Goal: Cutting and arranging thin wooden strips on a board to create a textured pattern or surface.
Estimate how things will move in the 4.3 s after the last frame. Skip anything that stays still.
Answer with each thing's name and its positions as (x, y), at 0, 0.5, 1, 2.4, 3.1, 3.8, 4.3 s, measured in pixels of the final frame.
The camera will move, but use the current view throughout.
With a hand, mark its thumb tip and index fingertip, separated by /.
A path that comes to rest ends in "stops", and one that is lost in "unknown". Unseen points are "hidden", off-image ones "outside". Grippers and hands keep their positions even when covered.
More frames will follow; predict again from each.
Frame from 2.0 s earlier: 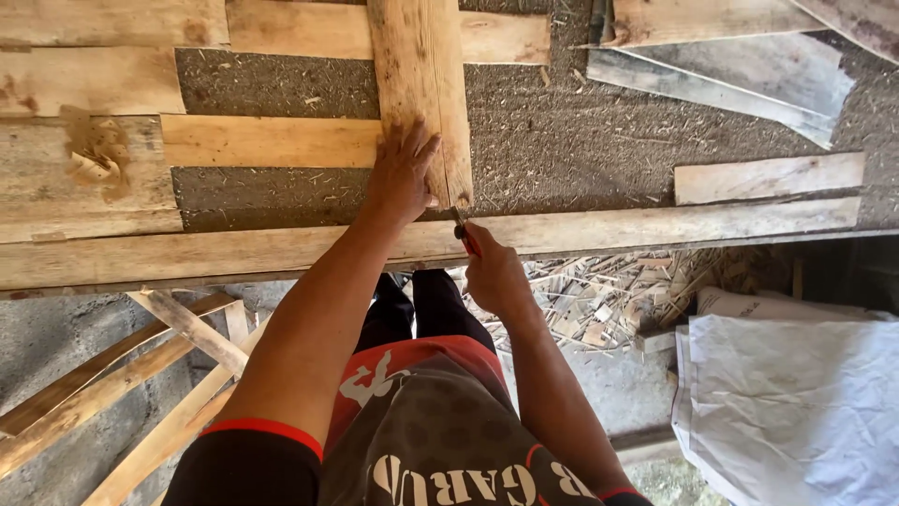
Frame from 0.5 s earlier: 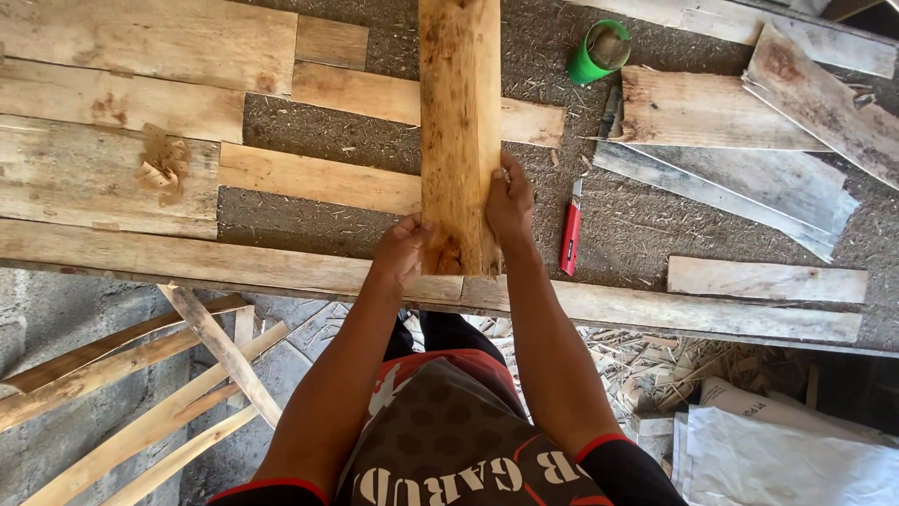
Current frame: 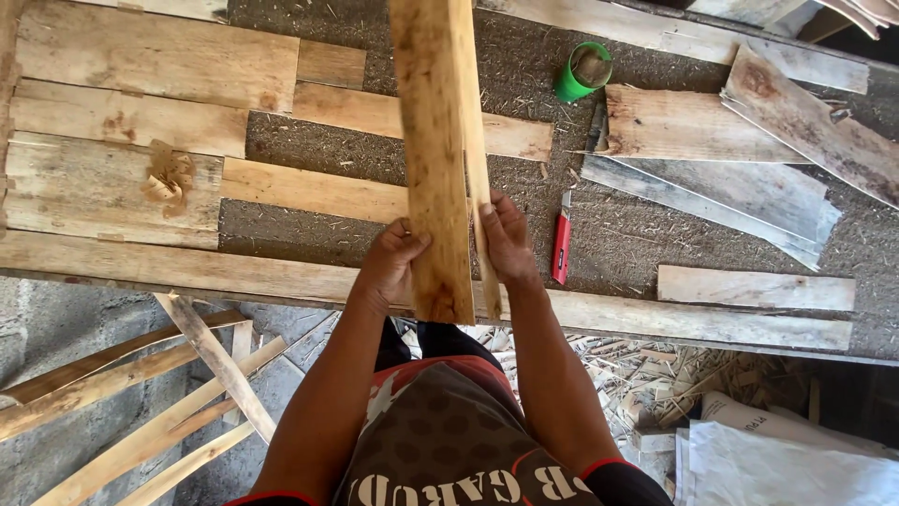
wide knotted wooden strip: (433, 141) (418, 153) (445, 160) (336, 155) (335, 150) (427, 106) (507, 90)
narrow wooden offcut strip: (475, 141) (474, 138) (500, 124) (765, 206) (745, 208) stops
red utility knife: (562, 243) (562, 243) (562, 243) (562, 243) (580, 215) (554, 218) (534, 199)
left hand: (430, 236)/(424, 232) (414, 207)/(422, 211) (436, 209)/(436, 202) (401, 195)/(385, 180) (424, 189)/(409, 186) (482, 172)/(478, 170) (515, 149)/(515, 147)
right hand: (483, 205)/(472, 196) (498, 221)/(497, 208) (486, 224)/(488, 225) (728, 215)/(753, 223) (550, 227)/(586, 210) (556, 223)/(550, 221) (542, 202)/(536, 199)

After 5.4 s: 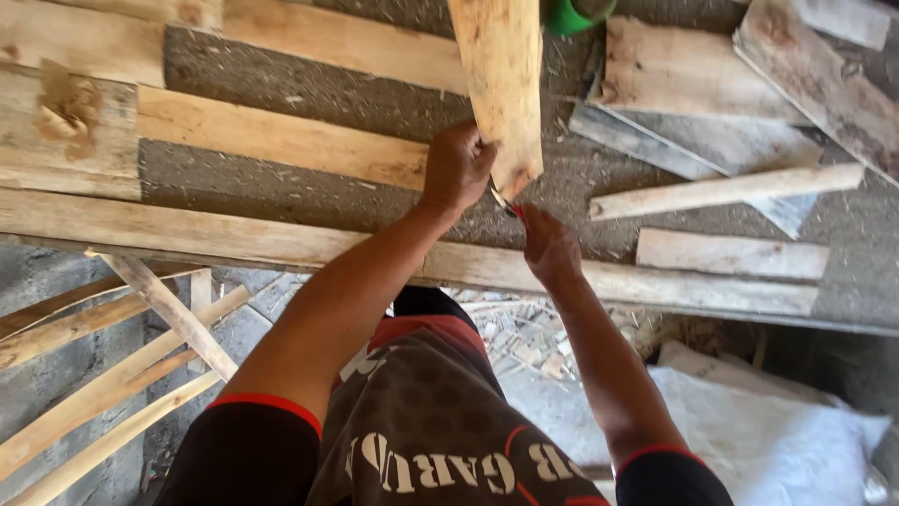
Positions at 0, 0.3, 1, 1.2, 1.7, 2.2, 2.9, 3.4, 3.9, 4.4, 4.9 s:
wide knotted wooden strip: (499, 53) (502, 58) (410, 64) (343, 81) (308, 141) (294, 189) (306, 205) (305, 208) (309, 206) (323, 198) (320, 199)
red utility knife: (517, 212) (526, 230) (606, 191) (602, 191) (596, 216) stops
left hand: (498, 148)/(498, 136) (500, 144)/(502, 139) (455, 147)/(454, 144) (432, 164)/(429, 165) (428, 219)/(428, 211) (268, 253)/(269, 247) (175, 243)/(145, 217) (178, 242)/(146, 215) (177, 239)/(151, 211) stops
right hand: (526, 223)/(520, 215) (534, 239)/(522, 225) (607, 222)/(619, 173) (602, 213)/(620, 170) (423, 251)/(425, 189) (412, 266)/(394, 209) (410, 261)/(394, 207) (406, 258)/(391, 204) (408, 264)/(403, 197) (506, 215)/(522, 199) (501, 216)/(516, 202)

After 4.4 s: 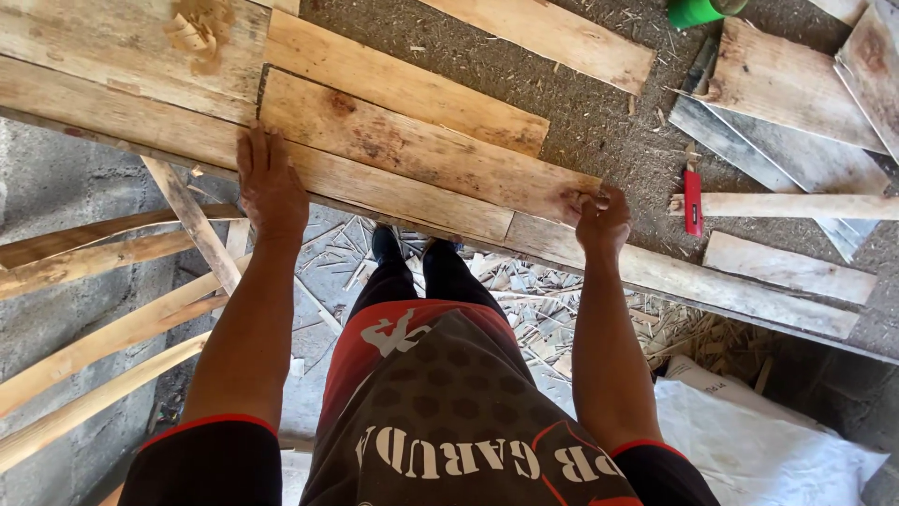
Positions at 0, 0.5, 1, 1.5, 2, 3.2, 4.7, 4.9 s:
left hand: (291, 163)/(276, 130) (291, 163)/(274, 127) (289, 162)/(274, 130) (289, 161)/(275, 131) (285, 162)/(272, 131) (349, 148)/(324, 65) (356, 149)/(307, 67) (356, 147)/(310, 69)
right hand: (586, 200)/(604, 187) (580, 200)/(597, 189) (581, 202)/(599, 190) (580, 203)/(598, 193) (578, 202)/(594, 191) (553, 153)/(563, 140) (551, 126)/(559, 137) (552, 127)/(559, 139)

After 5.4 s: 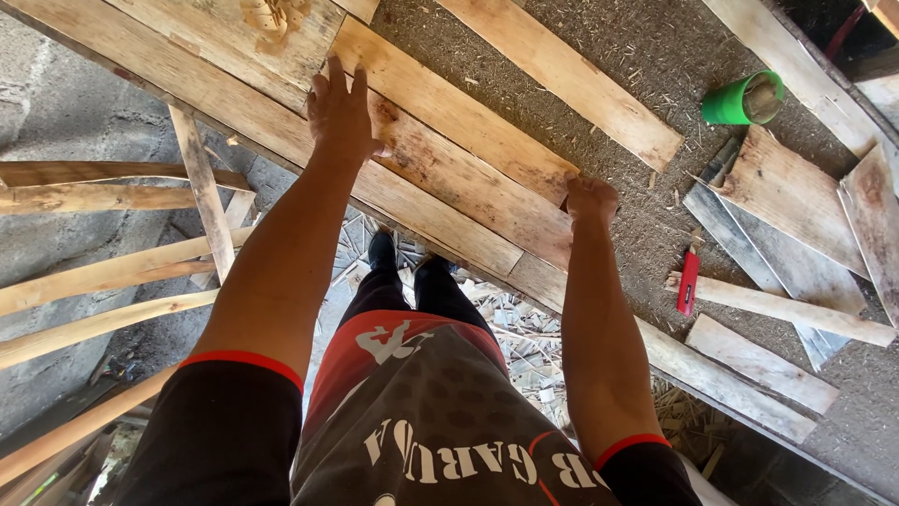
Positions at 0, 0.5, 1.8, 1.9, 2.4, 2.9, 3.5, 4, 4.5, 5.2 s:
left hand: (381, 153)/(356, 64) (381, 153)/(355, 62) (379, 155)/(351, 68) (380, 156)/(354, 71) (449, 159)/(433, 110) (457, 165)/(438, 113) (463, 166)/(444, 115) stops
right hand: (568, 174)/(573, 188) (567, 176)/(573, 189) (480, 166)/(508, 131) (479, 165)/(507, 129) (480, 166)/(508, 133) (489, 167)/(515, 133) (552, 196)/(583, 170) (522, 200)/(560, 174) (527, 203)/(561, 180) (572, 382)/(568, 391)

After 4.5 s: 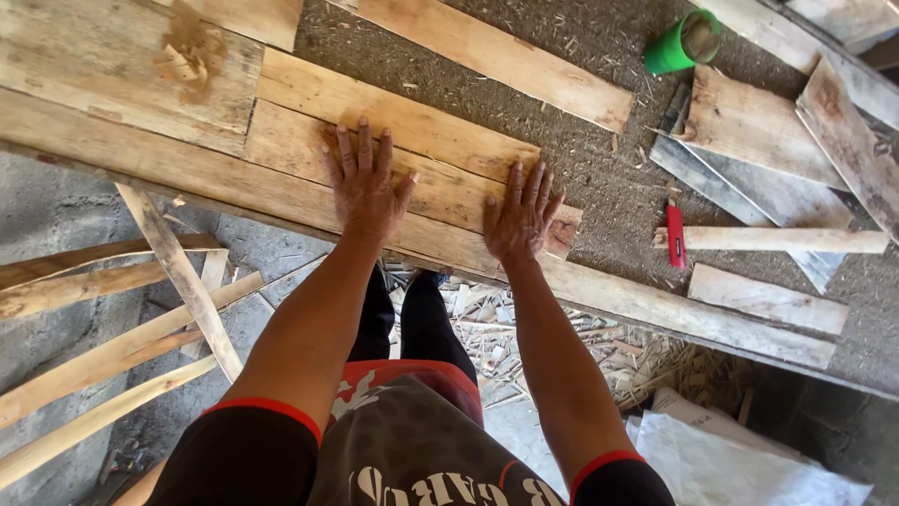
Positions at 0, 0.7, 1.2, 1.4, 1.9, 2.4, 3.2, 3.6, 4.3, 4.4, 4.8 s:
small piece of brown tape: hidden hidden hidden hidden hidden hidden (199, 83) (188, 106) (422, 204) (437, 207) (459, 195)
left hand: (416, 171)/(385, 126) (418, 174)/(389, 125) (421, 180)/(390, 131) (421, 181)/(391, 134) (392, 175)/(353, 127) (173, 63)/(171, 49) (215, 101)/(203, 92) (212, 106)/(211, 103) (414, 209)/(418, 196) (435, 211)/(434, 195) (451, 198)/(447, 194)
right hand: (492, 192)/(522, 161) (551, 380)/(550, 389) unknown

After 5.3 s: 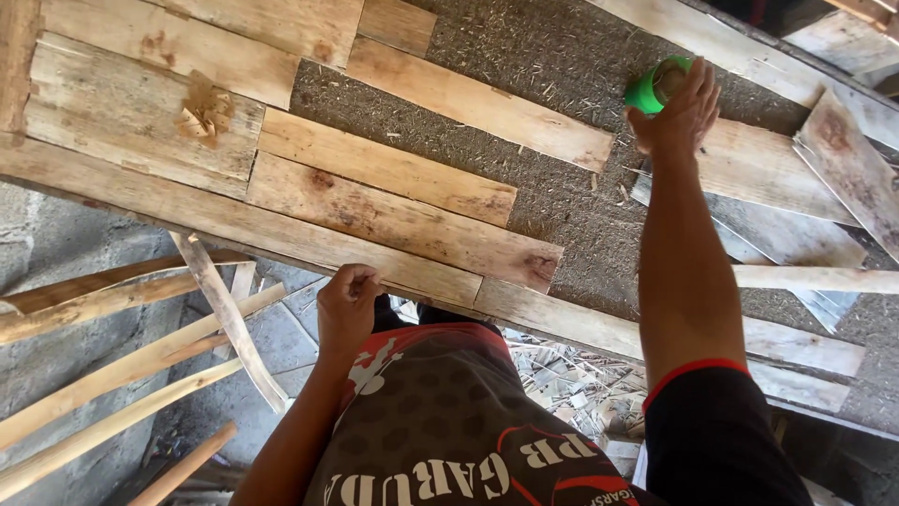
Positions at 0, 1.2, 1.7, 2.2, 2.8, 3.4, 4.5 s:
green plastic cup: (657, 87) (625, 212) stops
small piece of brown tape: (368, 280) (512, 274) (611, 252) (643, 230) (636, 227) (665, 223) (645, 210)
left hand: (373, 276)/(374, 272) (506, 269)/(507, 264) (602, 244)/(606, 240) (627, 225)/(627, 212) (642, 219)/(601, 200) (664, 216)/(649, 197) (645, 216)/(638, 201)
right hand: (627, 115)/(706, 59) (609, 226)/(668, 196) (625, 255)/(621, 248) (648, 235)/(655, 234) (647, 226)/(667, 226) (670, 227)/(694, 216) (641, 259)/(655, 217)

